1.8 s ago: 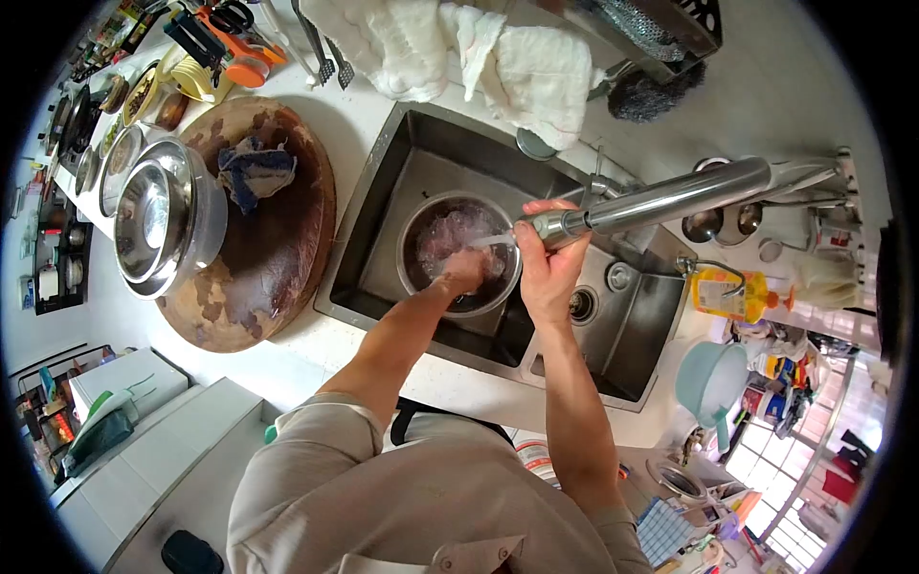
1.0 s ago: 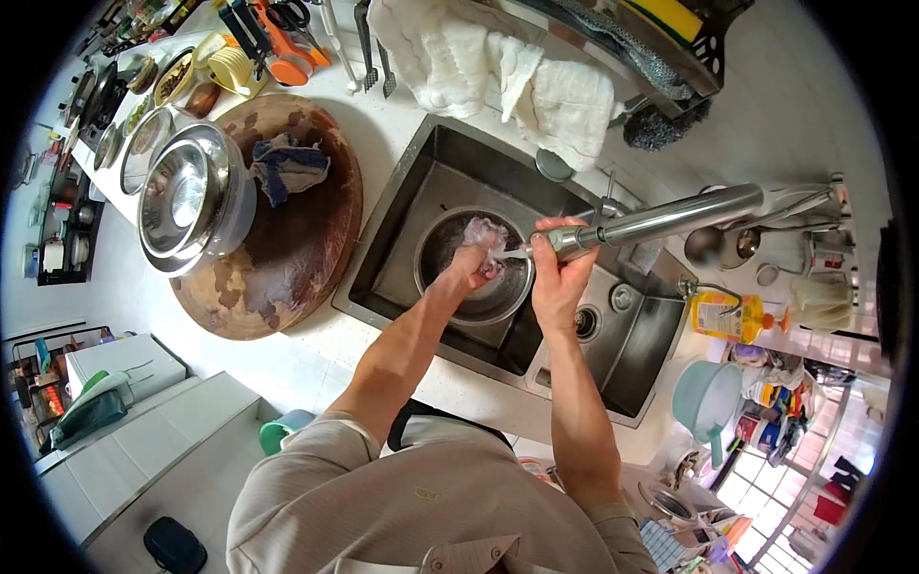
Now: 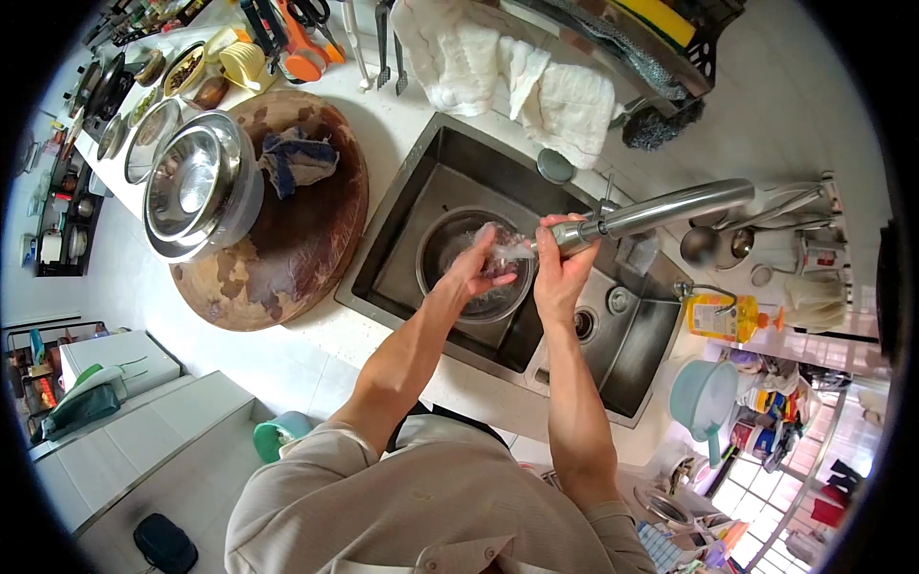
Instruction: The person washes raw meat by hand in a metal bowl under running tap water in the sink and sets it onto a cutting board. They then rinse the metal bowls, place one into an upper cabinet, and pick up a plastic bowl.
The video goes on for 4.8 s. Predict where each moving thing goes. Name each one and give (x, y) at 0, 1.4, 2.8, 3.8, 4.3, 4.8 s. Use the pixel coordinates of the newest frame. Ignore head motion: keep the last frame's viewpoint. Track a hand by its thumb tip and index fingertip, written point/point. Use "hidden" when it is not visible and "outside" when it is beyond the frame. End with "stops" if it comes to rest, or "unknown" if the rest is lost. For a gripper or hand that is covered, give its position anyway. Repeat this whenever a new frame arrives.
left hand: (490, 232)/(505, 239) (496, 244)/(503, 234) (502, 229)/(518, 235) (484, 263)/(490, 237) (497, 274)/(496, 248) (489, 263)/(492, 255)
right hand: (542, 233)/(569, 219) (537, 233)/(563, 220) (556, 249)/(537, 234) (510, 254)/(510, 244) (494, 245)/(510, 236) (495, 263)/(502, 249)

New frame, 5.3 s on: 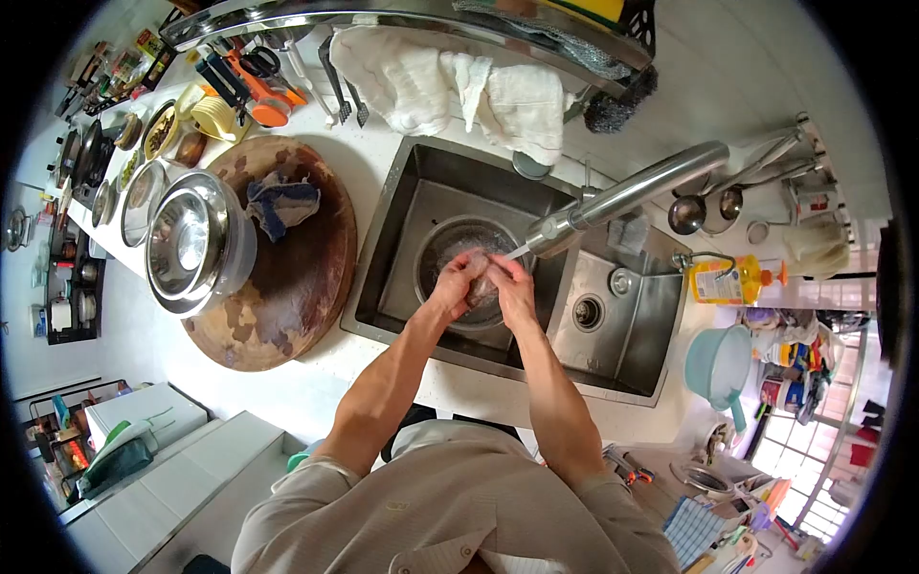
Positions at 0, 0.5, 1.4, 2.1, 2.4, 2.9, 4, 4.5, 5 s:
piece of raw meat: (482, 278) (482, 278) (488, 268) (482, 275) (478, 266) (456, 278) (472, 291) (472, 282) (464, 277)
left hand: (481, 259)/(487, 254) (474, 261)/(482, 260) (482, 269)/(476, 250) (484, 254)/(489, 251) (464, 245)/(468, 244) (447, 241)/(463, 254) (463, 269)/(466, 266) (460, 277)/(449, 266) (458, 248)/(477, 262)
right hand: (497, 262)/(493, 256) (490, 258)/(498, 250) (494, 248)/(499, 247) (486, 259)/(484, 255) (499, 267)/(498, 252) (462, 272)/(467, 263) (494, 253)/(496, 250) (573, 195)/(581, 178) (461, 274)/(476, 253)

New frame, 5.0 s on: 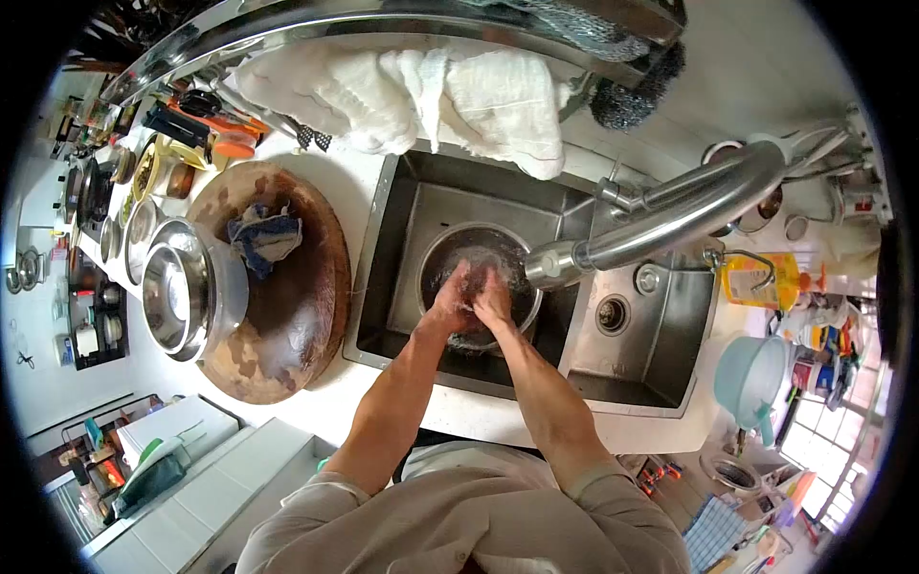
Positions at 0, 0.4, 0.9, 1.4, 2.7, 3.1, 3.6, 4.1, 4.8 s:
left hand: (463, 261)/(486, 272) (464, 262)/(478, 265) (480, 279)/(479, 275) (472, 288)/(472, 276) (462, 270)/(457, 267) (475, 280)/(470, 265) (472, 273)/(470, 273) (470, 280)/(464, 277) (465, 278)/(464, 273)
right hand: (470, 286)/(486, 261) (489, 265)/(496, 259) (481, 277)/(484, 258) (487, 313)/(486, 282) (493, 286)/(491, 266) (472, 283)/(487, 269) (480, 298)/(480, 277) (498, 298)/(488, 280) (495, 300)/(489, 272)

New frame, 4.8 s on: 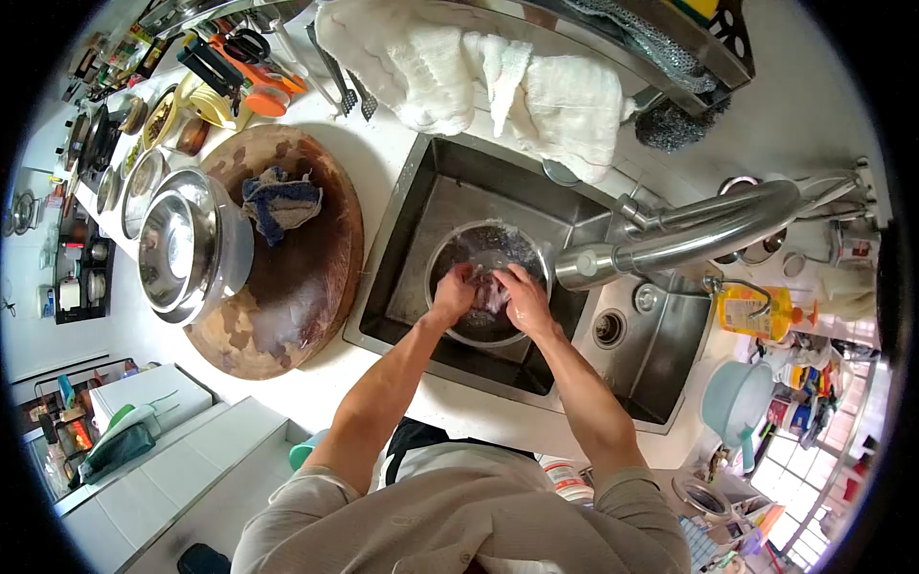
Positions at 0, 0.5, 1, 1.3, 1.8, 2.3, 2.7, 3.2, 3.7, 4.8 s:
piece of raw meat: (490, 293) (483, 281) (489, 281) (488, 284) (481, 280) (487, 287) (499, 274) (469, 302) (492, 295) (496, 296)
left hand: (476, 274)/(474, 268) (470, 255)/(480, 263) (480, 263)/(485, 269) (472, 261)/(472, 266) (471, 257)/(488, 264) (481, 280)/(486, 267) (466, 250)/(497, 258) (450, 254)/(475, 266) (479, 260)/(479, 257) (489, 261)/(492, 260)
right hand: (502, 299)/(500, 270) (482, 261)/(494, 261) (487, 281)/(503, 262) (507, 259)/(515, 259) (488, 295)/(484, 277) (516, 286)/(519, 272) (505, 264)/(510, 244) (445, 324)/(480, 282) (511, 274)/(502, 279) (522, 251)/(491, 254)

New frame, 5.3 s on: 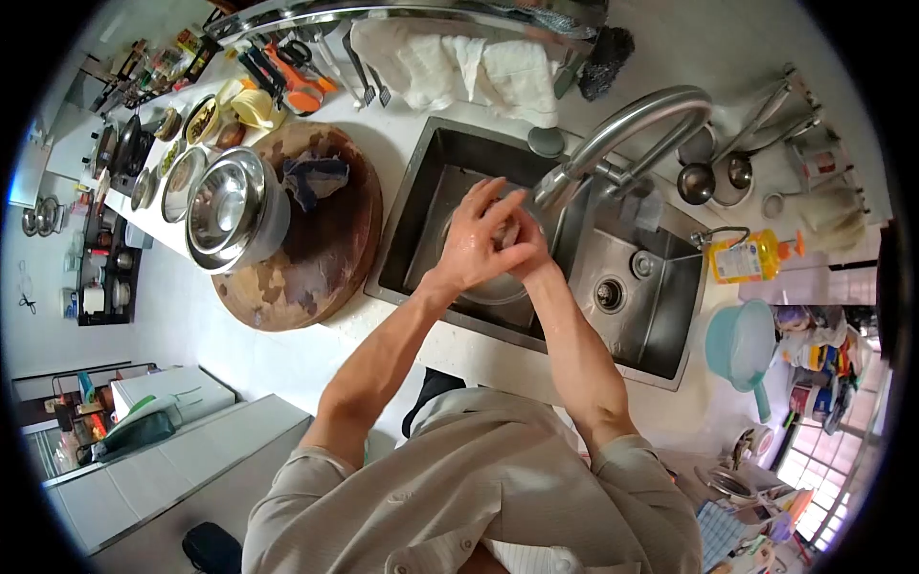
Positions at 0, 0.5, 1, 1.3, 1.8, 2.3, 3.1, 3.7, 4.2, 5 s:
piece of raw meat: (504, 231) (498, 219) (500, 217) (505, 226) (505, 227) (472, 201) (470, 218) (515, 243) (506, 243) (426, 251)
left hand: (525, 242)/(515, 193) (514, 219)/(508, 205) (511, 197)/(502, 194) (509, 191)/(501, 191) (497, 184)/(493, 186) (444, 161)/(456, 157) (491, 223)/(479, 194) (511, 226)/(505, 225) (498, 219)/(494, 219) (403, 229)/(420, 220)
right hand: (512, 200)/(494, 198) (499, 191)/(481, 189) (504, 195)/(487, 192) (501, 192)/(485, 187) (479, 205)/(474, 193) (500, 175)/(475, 179) (485, 205)/(458, 203) (508, 209)/(491, 208) (505, 203)/(490, 202) (525, 261)/(543, 263)

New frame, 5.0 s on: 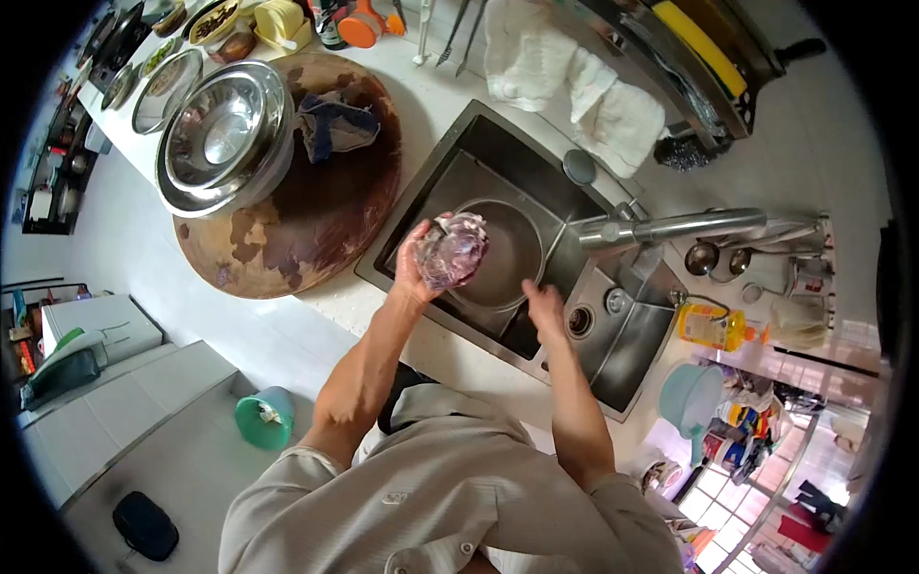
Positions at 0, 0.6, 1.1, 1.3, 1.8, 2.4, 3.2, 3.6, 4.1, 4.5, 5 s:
piece of raw meat: (451, 251) (415, 254) (426, 250) (429, 253) (431, 261) (442, 265) (474, 286) (486, 296) (469, 306) (360, 262) (293, 246)
large stainless steel bowl: (491, 255) (494, 247) (520, 230) (532, 220) (531, 226) (548, 300) (632, 338) (584, 315) (593, 331) stops
left hand: (431, 220)/(454, 215) (392, 220)/(433, 218) (402, 218)/(442, 217) (405, 221)/(444, 219) (410, 236)/(449, 232) (413, 250)/(455, 243) (466, 273)/(499, 267) (484, 286)/(514, 277) (450, 293)/(488, 282) (317, 253)/(355, 226) (240, 254)/(245, 244)
right hand: (528, 278)/(540, 283) (509, 287)/(507, 282) (561, 261)/(576, 246) (566, 258)/(587, 236) (577, 270)/(595, 241) (588, 332)/(611, 308) (638, 384)/(655, 379) (601, 353)/(602, 355) (618, 356)/(637, 351) (571, 341)/(581, 328) (497, 346)/(502, 337)

